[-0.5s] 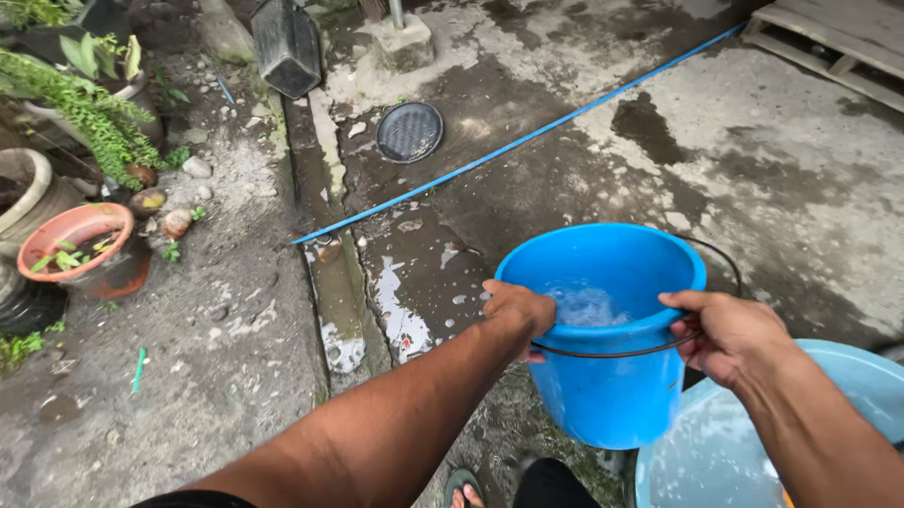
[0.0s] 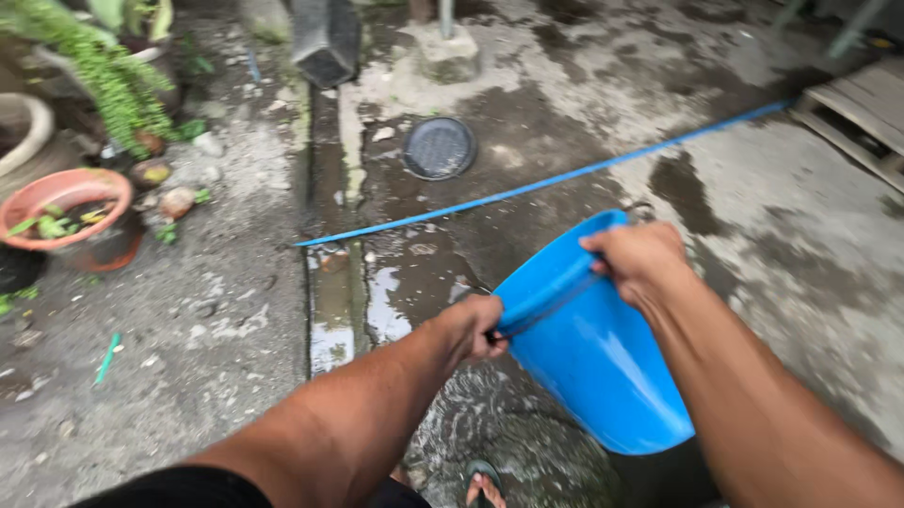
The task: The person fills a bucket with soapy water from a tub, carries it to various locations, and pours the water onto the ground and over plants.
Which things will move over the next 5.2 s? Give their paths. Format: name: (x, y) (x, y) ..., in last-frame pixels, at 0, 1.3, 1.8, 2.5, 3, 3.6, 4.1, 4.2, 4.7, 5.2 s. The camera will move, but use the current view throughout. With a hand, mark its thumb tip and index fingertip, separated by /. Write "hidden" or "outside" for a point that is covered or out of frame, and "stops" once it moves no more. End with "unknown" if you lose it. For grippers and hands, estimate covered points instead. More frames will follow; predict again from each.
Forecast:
blue plastic bucket: (593, 339) (529, 313) (378, 127) (460, 242) (611, 404) (612, 341) outside outside outside outside
left hand: (508, 314)/(501, 314) (465, 291)/(461, 297) (319, 142)/(308, 144) (413, 240)/(412, 244) (594, 348)/(577, 341) (665, 320)/(656, 259) (766, 433)/(764, 397) (783, 448)/(778, 416) (858, 459)/(837, 432) outside/(902, 415)
right hand: (587, 237)/(600, 240) (510, 220)/(518, 226) (300, 31)/(306, 33) (494, 205)/(496, 211) (687, 398)/(681, 411) (683, 415)/(657, 429) outside outside outside outside

